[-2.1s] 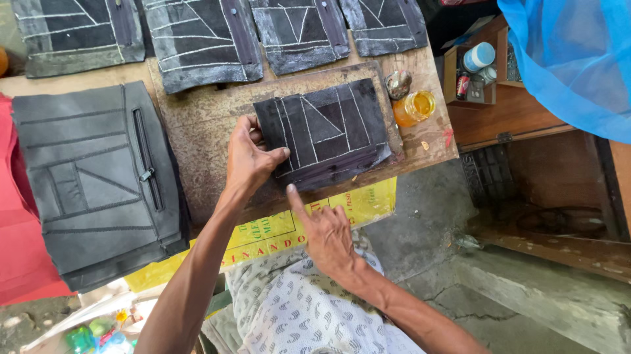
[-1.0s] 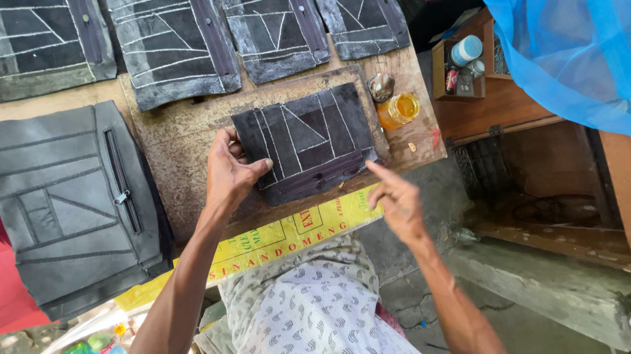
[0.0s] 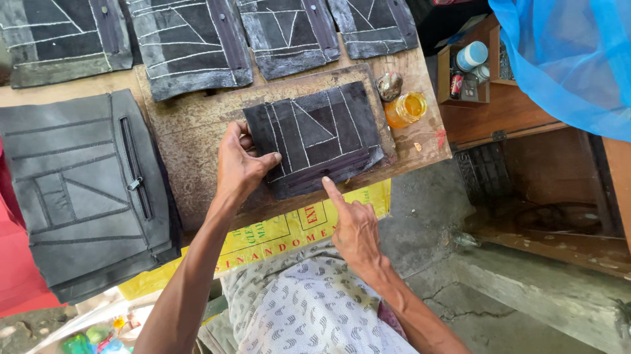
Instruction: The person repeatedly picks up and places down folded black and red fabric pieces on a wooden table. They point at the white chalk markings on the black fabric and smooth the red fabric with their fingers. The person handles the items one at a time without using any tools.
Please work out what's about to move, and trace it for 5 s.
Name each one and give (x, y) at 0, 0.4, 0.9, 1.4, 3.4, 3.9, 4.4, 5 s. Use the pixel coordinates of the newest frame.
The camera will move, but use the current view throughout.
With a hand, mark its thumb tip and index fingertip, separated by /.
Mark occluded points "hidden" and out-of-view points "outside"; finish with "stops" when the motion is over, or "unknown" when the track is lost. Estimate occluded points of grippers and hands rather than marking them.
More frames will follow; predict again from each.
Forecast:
black patchwork zippered panel: (314, 139) (314, 139) (316, 142) (316, 144) outside outside outside hidden
black patchwork zippered panel: (84, 191) (84, 191) (84, 191) (84, 191) (84, 191) (84, 191) (122, 183) (313, 177)
left hand: (278, 155)/(259, 133) (279, 155)/(260, 132) (276, 157)/(258, 131) (279, 158)/(266, 131) outside outside/(172, 4) (70, 166)/outside (262, 219)/(263, 192)
right hand: (340, 215)/(325, 179) (308, 229)/(283, 191) (343, 205)/(335, 183) (373, 223)/(352, 181) unknown

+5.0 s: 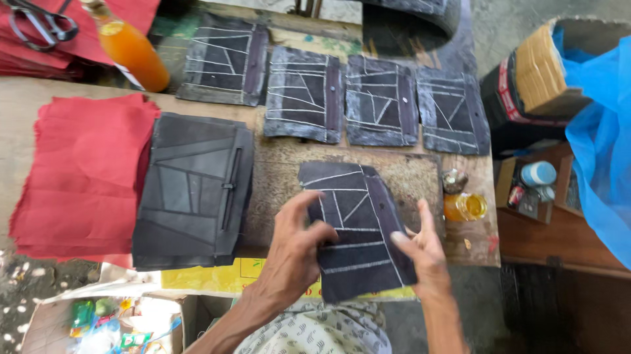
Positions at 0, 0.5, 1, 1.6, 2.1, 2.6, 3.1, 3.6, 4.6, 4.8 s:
black patchwork zippered panel: (355, 230) (350, 222) (382, 194) stops
left hand: (315, 246)/(326, 224) (353, 220)/(356, 209) (384, 195)/(384, 190) (385, 200)/(386, 190) (389, 198)/(391, 188) (389, 197)/(391, 188) (387, 198)/(389, 187) stops
right hand: (402, 234)/(422, 202) (444, 236)/(466, 205) (490, 230)/(474, 211) (506, 250)/(504, 237) (418, 287)/(434, 243) (369, 279)/(368, 243) (429, 278)/(438, 234) (370, 279)/(364, 237) (425, 285)/(429, 240) (429, 282)/(433, 238)

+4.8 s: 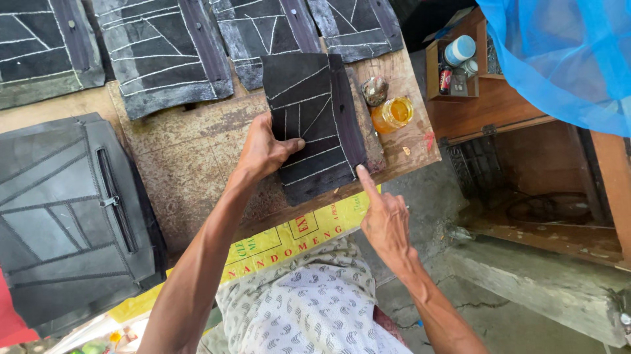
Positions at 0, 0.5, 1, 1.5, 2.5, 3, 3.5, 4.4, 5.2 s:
black patchwork zippered panel: (314, 127) (315, 124) (314, 125) (313, 125) (313, 126) (305, 134) (293, 153) (311, 145) (312, 148)
left hand: (304, 143)/(302, 127) (305, 141)/(303, 125) (303, 141)/(302, 125) (304, 141)/(303, 124) (303, 143)/(301, 126) (281, 108)/(271, 85) (252, 166)/(231, 120) (279, 177)/(266, 145) (257, 170)/(255, 150)
right hand: (376, 208)/(367, 165) (323, 228)/(297, 188) (352, 223)/(345, 177) (326, 224)/(313, 180) (376, 210)/(363, 173) (400, 175)/(384, 161) (419, 135)/(399, 118) (371, 213)/(374, 164) (309, 228)/(301, 190)

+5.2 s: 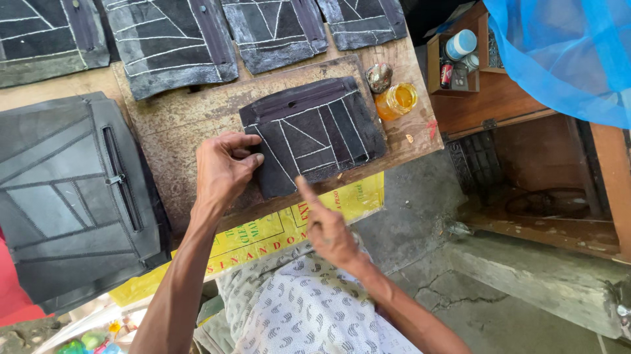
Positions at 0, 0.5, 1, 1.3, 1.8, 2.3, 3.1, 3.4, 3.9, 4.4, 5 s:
left hand: (259, 157)/(258, 137) (257, 158)/(255, 138) (257, 155)/(255, 137) (257, 156)/(255, 137) (258, 156)/(255, 138) (253, 151)/(217, 115) (254, 149)/(225, 113) (254, 149)/(224, 112) (252, 148)/(216, 107) (298, 125)/(284, 78) (289, 109)/(302, 90)
right hand: (310, 216)/(303, 178) (371, 197)/(369, 147) (292, 228)/(270, 184) (300, 226)/(269, 194) (306, 233)/(277, 194) (413, 116)/(405, 105) (354, 210)/(350, 166) (360, 195)/(358, 145) (298, 225)/(262, 192) (371, 195)/(362, 150) (426, 139)/(409, 126)

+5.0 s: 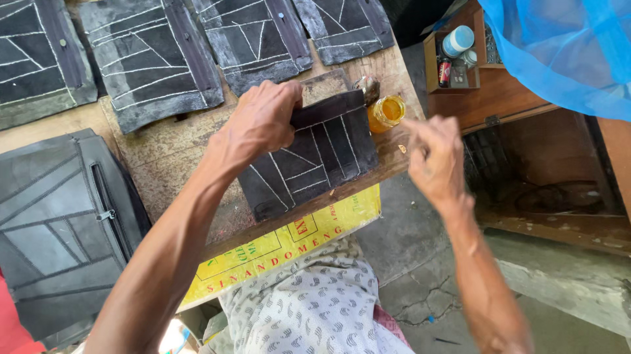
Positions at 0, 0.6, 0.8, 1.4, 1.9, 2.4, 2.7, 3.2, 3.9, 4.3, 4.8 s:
black patchwork zippered panel: (308, 154) (294, 91) (303, 124) (304, 117) (303, 119) (301, 121) (301, 123) (304, 123) (301, 123) (296, 123) (291, 126)
left hand: (277, 127)/(288, 107) (272, 119)/(261, 86) (286, 143)/(270, 111) (290, 148)/(276, 108) (289, 149)/(272, 115) (287, 151)/(272, 111) (287, 149)/(272, 112) (287, 149)/(272, 109) (271, 95)/(248, 78) (264, 97)/(268, 78) (242, 152)/(239, 113)
right hand: (417, 148)/(399, 136) (421, 126)/(407, 110) (433, 135)/(413, 128) (364, 215)/(361, 164) (365, 209)/(359, 160) (321, 228)/(291, 195) (359, 212)/(352, 171) (328, 227)/(295, 189) (379, 205)/(353, 163) (422, 138)/(399, 117) (425, 130)/(404, 112)

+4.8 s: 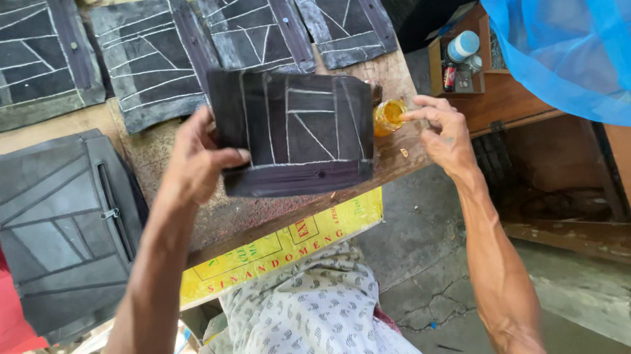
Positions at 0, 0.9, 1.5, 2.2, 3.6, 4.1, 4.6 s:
black patchwork zippered panel: (293, 132) (298, 153) (298, 154) (296, 155) stops
left hand: (244, 157)/(241, 119) (267, 183)/(252, 156) (267, 182)/(250, 157) (266, 183)/(250, 155) (263, 184)/(247, 160) stops
right hand: (427, 136)/(407, 118) (368, 220)/(364, 169) (341, 228)/(336, 185) (346, 218)/(340, 183) (373, 211)/(357, 173) (378, 198)/(358, 165) (327, 236)/(310, 199)

